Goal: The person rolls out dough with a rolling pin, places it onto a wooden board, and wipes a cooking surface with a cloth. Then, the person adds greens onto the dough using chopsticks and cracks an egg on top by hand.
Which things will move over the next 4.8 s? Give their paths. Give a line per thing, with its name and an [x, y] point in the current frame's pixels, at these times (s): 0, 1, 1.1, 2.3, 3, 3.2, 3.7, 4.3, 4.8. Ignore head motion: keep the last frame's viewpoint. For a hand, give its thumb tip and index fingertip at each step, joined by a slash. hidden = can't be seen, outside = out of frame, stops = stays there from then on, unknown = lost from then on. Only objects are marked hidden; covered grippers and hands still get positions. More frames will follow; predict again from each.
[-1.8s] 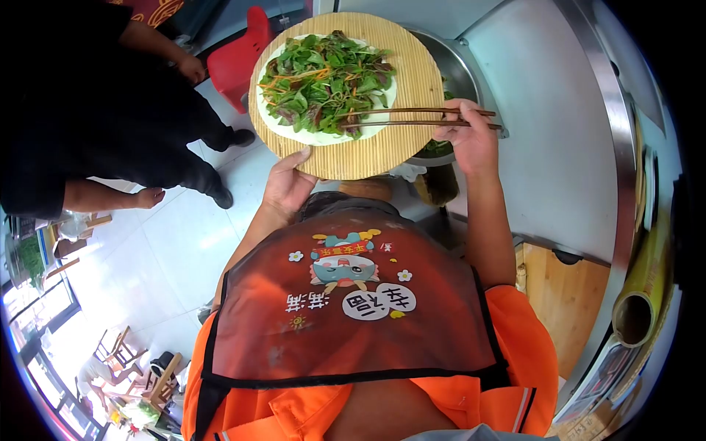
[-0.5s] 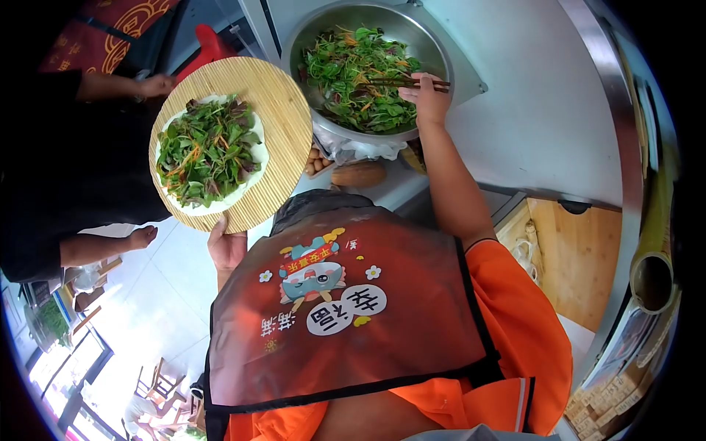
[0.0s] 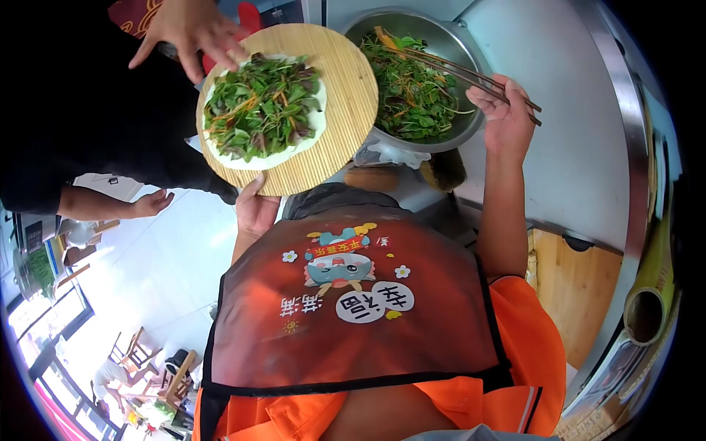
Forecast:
round bamboo board: [288, 109] [299, 101] [300, 99] [285, 107] [290, 107] [288, 107] [291, 100] [291, 110] [284, 126]
flat dough round topped with greens: [264, 111] [275, 101] [276, 100] [261, 110] [265, 110] [265, 108] [268, 99] [270, 100] [268, 109]
pair of brown chopsticks: [469, 78] [405, 68] [394, 89] [434, 42] [421, 44] [427, 39] [373, 64] [275, 152] [258, 170]
left hand: [261, 177]/[259, 153] [264, 174]/[269, 150] [263, 174]/[268, 150] [256, 179]/[255, 160] [257, 180]/[257, 161] [256, 179]/[258, 158] [249, 173]/[255, 148] [221, 171]/[245, 145] [209, 168]/[237, 147]
right hand: [509, 86]/[492, 79] [447, 72]/[428, 67] [425, 90]/[409, 84] [446, 37]/[438, 36] [426, 40]/[420, 36] [440, 38]/[432, 34] [419, 55]/[400, 52] [293, 177]/[278, 157] [276, 203]/[256, 185]

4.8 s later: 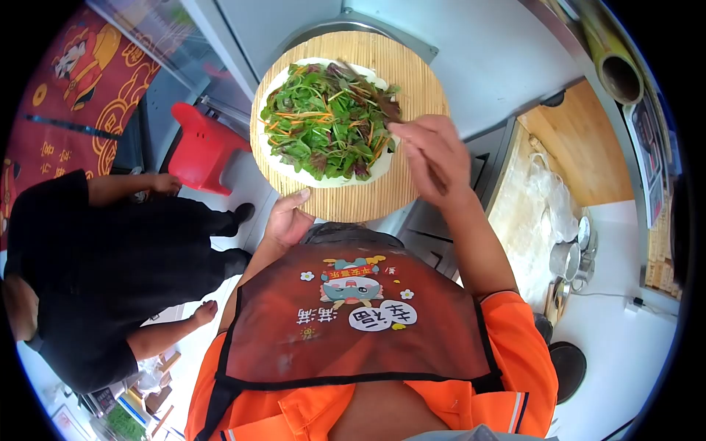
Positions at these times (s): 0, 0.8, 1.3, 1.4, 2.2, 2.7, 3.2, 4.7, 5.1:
round bamboo board: [350, 126] [340, 160] [281, 203] [281, 206] [269, 212] [275, 260] [322, 271] [347, 284] [347, 284]
flat dough round topped with greens: [329, 121] [326, 143] [283, 178] [285, 180] [282, 196] [290, 254] [332, 267] [354, 283] [354, 283]
pair of brown chopsticks: [397, 127] [384, 250] [259, 305] [250, 283] [237, 295] [214, 315] [274, 297] [326, 177] [285, 99]
left hand: [305, 192]/[312, 169] [279, 192]/[298, 175] [227, 193]/[258, 179] [227, 190]/[258, 178] [212, 175]/[247, 177] [249, 200]/[272, 216] [299, 231]/[310, 242] [304, 153]/[319, 155] [227, 11]/[235, 9]
right hand: [418, 144]/[408, 131] [412, 296]/[404, 270] [265, 340]/[267, 318] [254, 330]/[258, 309] [228, 337]/[241, 322] [200, 335]/[217, 332] [258, 299]/[266, 300] [314, 207]/[325, 204] [262, 27]/[260, 24]

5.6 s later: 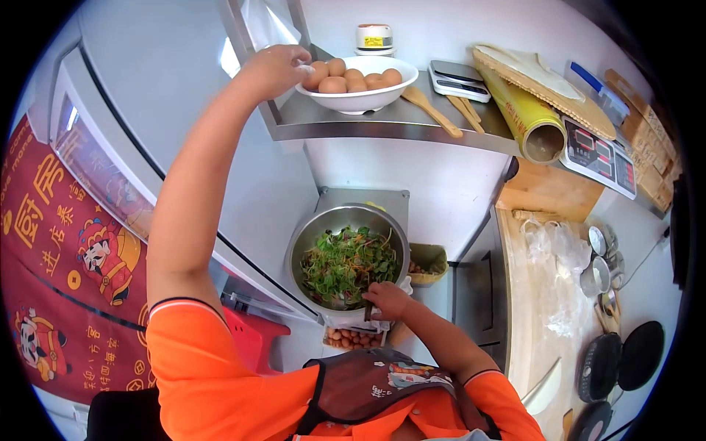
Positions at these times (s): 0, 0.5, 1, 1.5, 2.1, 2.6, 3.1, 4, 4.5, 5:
pair of brown chopsticks: [368, 306] [356, 289] [356, 289] [356, 289] [356, 289] [356, 289] [356, 289] hidden hidden hidden
brown egg: [312, 77] [459, 219] [515, 300] [517, 306] [524, 312] [517, 312] [520, 321] outside outside outside
left hand: [304, 70]/[299, 61] [299, 54]/[288, 43] [518, 308]/[521, 291] [519, 313]/[526, 300] [527, 309]/[531, 310] [516, 318]/[525, 306] [525, 325]/[528, 320] outside outside outside
right hand: [372, 317]/[365, 297] [421, 342]/[421, 323] [472, 399]/[475, 389] [475, 404]/[477, 397] [488, 408]/[492, 400] [480, 412]/[484, 405] [492, 414]/[497, 406] outside outside outside

